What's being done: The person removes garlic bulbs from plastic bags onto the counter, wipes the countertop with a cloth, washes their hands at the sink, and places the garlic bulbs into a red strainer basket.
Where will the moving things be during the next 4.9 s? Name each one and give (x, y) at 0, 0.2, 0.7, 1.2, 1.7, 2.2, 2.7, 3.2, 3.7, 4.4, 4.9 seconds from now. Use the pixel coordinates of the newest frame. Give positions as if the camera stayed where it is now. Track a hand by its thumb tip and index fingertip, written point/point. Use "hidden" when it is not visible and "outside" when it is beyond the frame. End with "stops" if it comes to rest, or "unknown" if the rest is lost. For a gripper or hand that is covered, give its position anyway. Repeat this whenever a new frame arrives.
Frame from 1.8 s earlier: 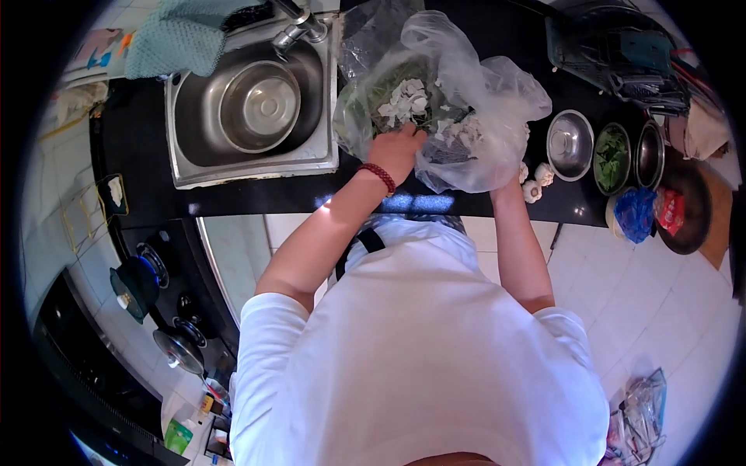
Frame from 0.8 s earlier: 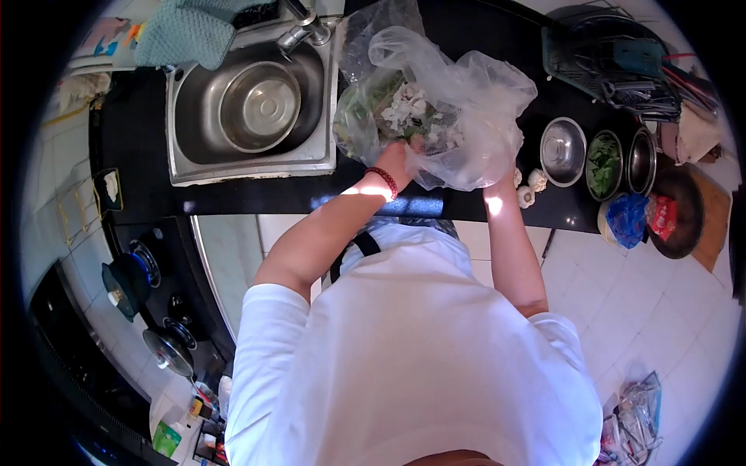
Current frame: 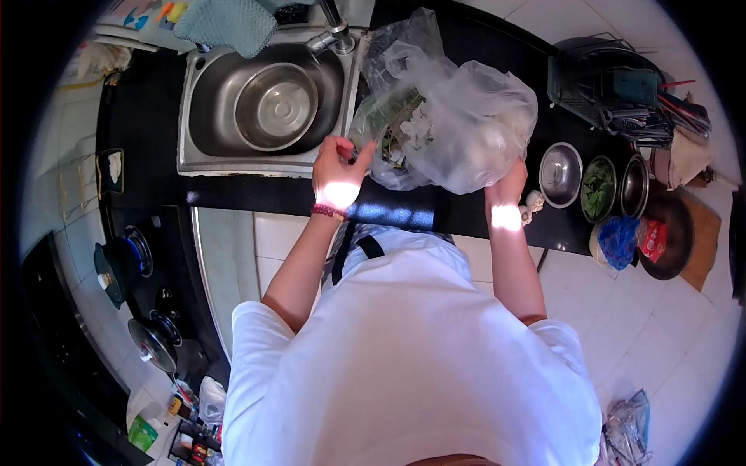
translucent plastic bag with green print: (476, 122) (467, 122) (383, 138) (399, 117) (423, 121) (426, 123) (418, 107) (430, 109) (442, 97) stops
clear plastic bag of vegetable scraps: (394, 126) (394, 126) (394, 126) (394, 126) (394, 126) (411, 131) (407, 118) (422, 118) (427, 108) (430, 122) (430, 122)
left hand: (372, 148)/(349, 149) (384, 161)/(357, 162) (354, 152)/(356, 149) (360, 144)/(352, 150) (426, 85)/(422, 51) (403, 129)/(399, 109) (386, 108)/(385, 97) (411, 102)/(404, 96) (418, 87)/(411, 63) (405, 80)/(397, 67) (349, 118)/(338, 120)
right hand: (504, 146)/(503, 134) (507, 147)/(514, 134) (416, 142)/(398, 128) (425, 117)/(420, 115) (440, 122)/(442, 116) (459, 109)/(461, 94) (466, 82)/(475, 75) (504, 85)/(499, 84) (508, 145)/(512, 142) (406, 175)/(405, 163) (429, 178)/(428, 171)

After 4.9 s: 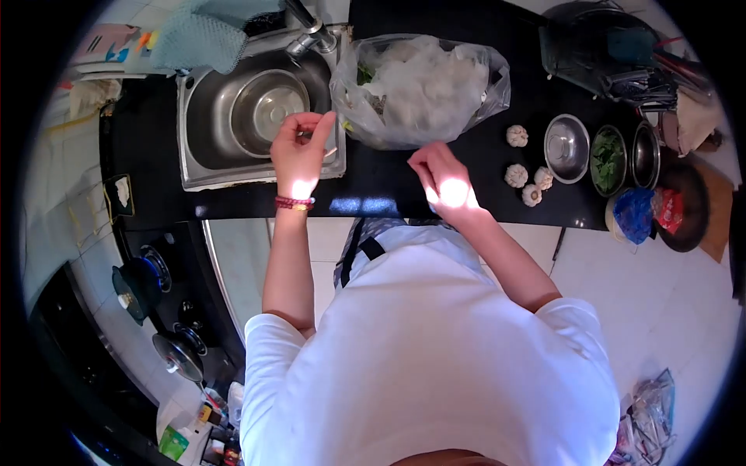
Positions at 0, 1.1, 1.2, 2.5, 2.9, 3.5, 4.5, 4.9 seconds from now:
translucent plastic bag with green print: (425, 84) (420, 83) (416, 88) (398, 85) (394, 71) (407, 82) (430, 75) (523, 31)
left hand: (331, 117)/(322, 120) (343, 98)/(344, 97) (325, 92)/(325, 92) (326, 91)/(336, 86) (326, 74)/(335, 72) (342, 80)/(334, 66) (443, 152)/(424, 113) (422, 109)/(420, 106)
right hand: (422, 167)/(420, 160) (465, 92)/(465, 87) (470, 86)/(472, 79) (462, 74)/(454, 47) (466, 78)/(461, 67) (493, 118)/(485, 103) (502, 38)/(501, 37) (568, 58)/(564, 50)

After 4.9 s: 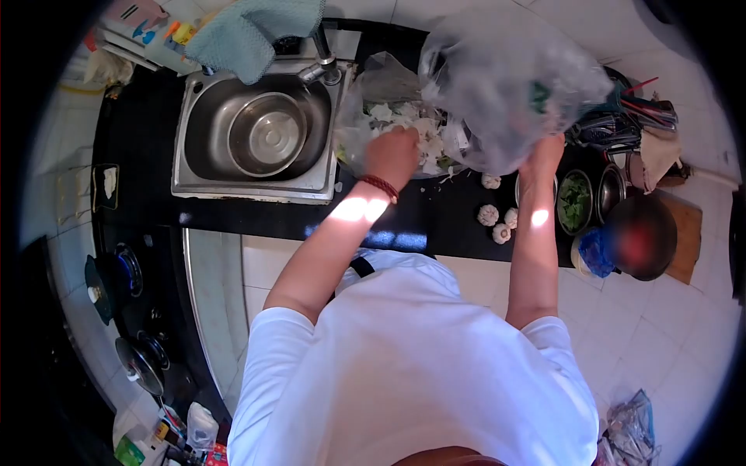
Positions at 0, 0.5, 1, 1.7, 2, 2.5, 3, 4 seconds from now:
translucent plastic bag with green print: (507, 84) (530, 104) (482, 94) (419, 99) (413, 89) (437, 97) (453, 96) (514, 119)
left hand: (414, 147)/(412, 143) (409, 120)/(399, 103) (436, 138)/(425, 131) (436, 152)/(431, 137) (424, 152)/(425, 137) (428, 128)/(432, 126) (421, 120)/(423, 107) (472, 95)/(477, 111)
right hand: (542, 109)/(540, 101) (543, 141)/(535, 140) (538, 122)/(528, 121) (493, 108)/(487, 116) (481, 118)/(490, 118) (543, 114)/(525, 110) (566, 124)/(549, 109) (544, 171)/(537, 164)

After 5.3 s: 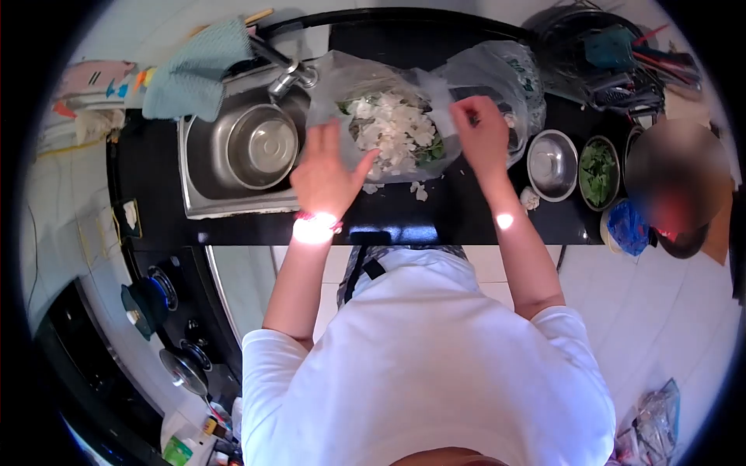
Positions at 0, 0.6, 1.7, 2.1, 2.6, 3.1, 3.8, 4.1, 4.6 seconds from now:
clear plastic bag of vegetable scraps: (385, 122) (371, 75) (383, 58) stops
bunch of white garlic peels: (408, 191) (408, 191) (408, 191) (408, 191) (408, 191) (375, 165) (382, 164) (378, 165) (386, 166)
left hand: (368, 150)/(341, 124) (256, 49)/(267, 41) (368, 214)/(350, 191) (349, 142)/(347, 122) (344, 189)/(343, 172) (344, 214)/(330, 205) (363, 187)/(356, 170) (366, 188)/(357, 169) (372, 166)/(379, 140)
right hand: (452, 110)/(461, 103) (518, 12)/outside (428, 204)/(440, 182) (440, 119)/(439, 104) (435, 103)/(430, 84) (405, 176)/(391, 157) (430, 162)/(425, 144) (400, 170)/(390, 151) (408, 152)/(399, 129)

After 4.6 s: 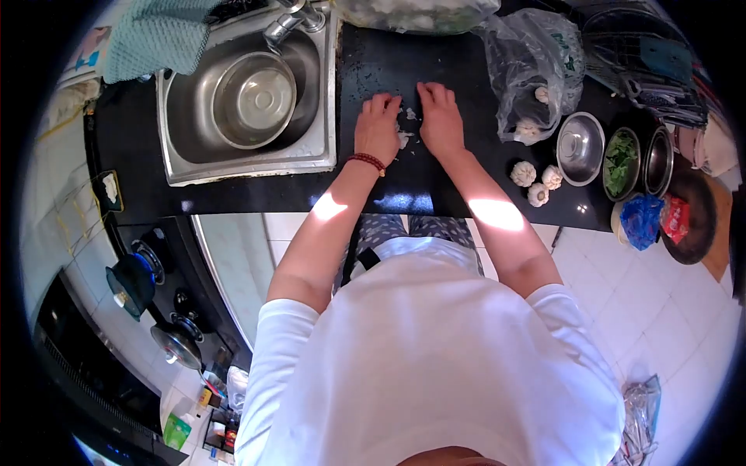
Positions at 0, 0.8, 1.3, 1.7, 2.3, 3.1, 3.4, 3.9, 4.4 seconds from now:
bunch of white garlic peels: (404, 128) (386, 141) (392, 134) hidden hidden hidden hidden hidden hidden
left hand: (388, 126)/(399, 96) (379, 153)/(378, 132) (353, 161)/(351, 149) (366, 170)/(362, 154) (365, 191)/(363, 186) (361, 185)/(359, 181) (386, 201)/(386, 183) (374, 212)/(405, 184) (364, 99)/(350, 61)
right hand: (431, 114)/(423, 87) (394, 152)/(388, 129) (406, 136)/(399, 124) outside (413, 168)/(417, 149) (382, 54)/(379, 44) outside (475, 148)/(469, 134) (458, 142)/(454, 134)

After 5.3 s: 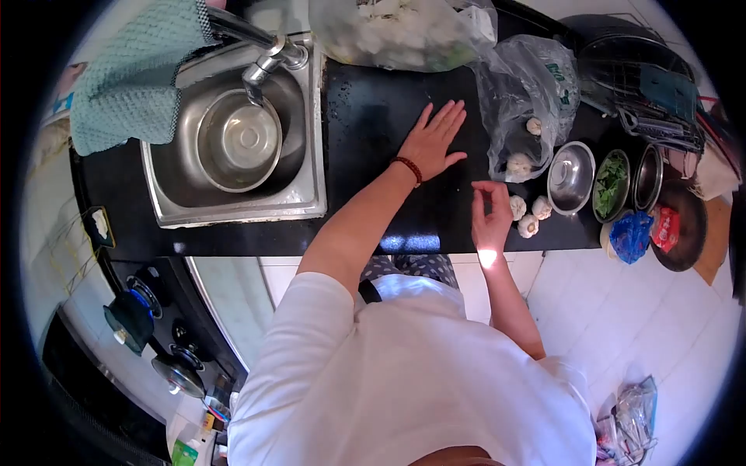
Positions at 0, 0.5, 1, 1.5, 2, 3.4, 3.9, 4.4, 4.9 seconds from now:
large steel bowl: (239, 140) (239, 140) (235, 142) (205, 133) stops
left hand: (466, 155)/(464, 113) (317, 125)/(281, 109) (291, 154)/(289, 151) (244, 166)/(247, 166) (229, 126)/(237, 121) (315, 266)/(344, 251) (336, 129)/(321, 90) (274, 157)/(273, 139) (235, 132)/(233, 124)
right hand: (480, 192)/(477, 186) (462, 193)/(459, 189) (432, 200)/(429, 194) (351, 234)/(350, 226) (359, 231)/(356, 228) (411, 265)/(411, 257) (427, 251)/(424, 245) (380, 229)/(379, 223) (372, 236)/(369, 230)

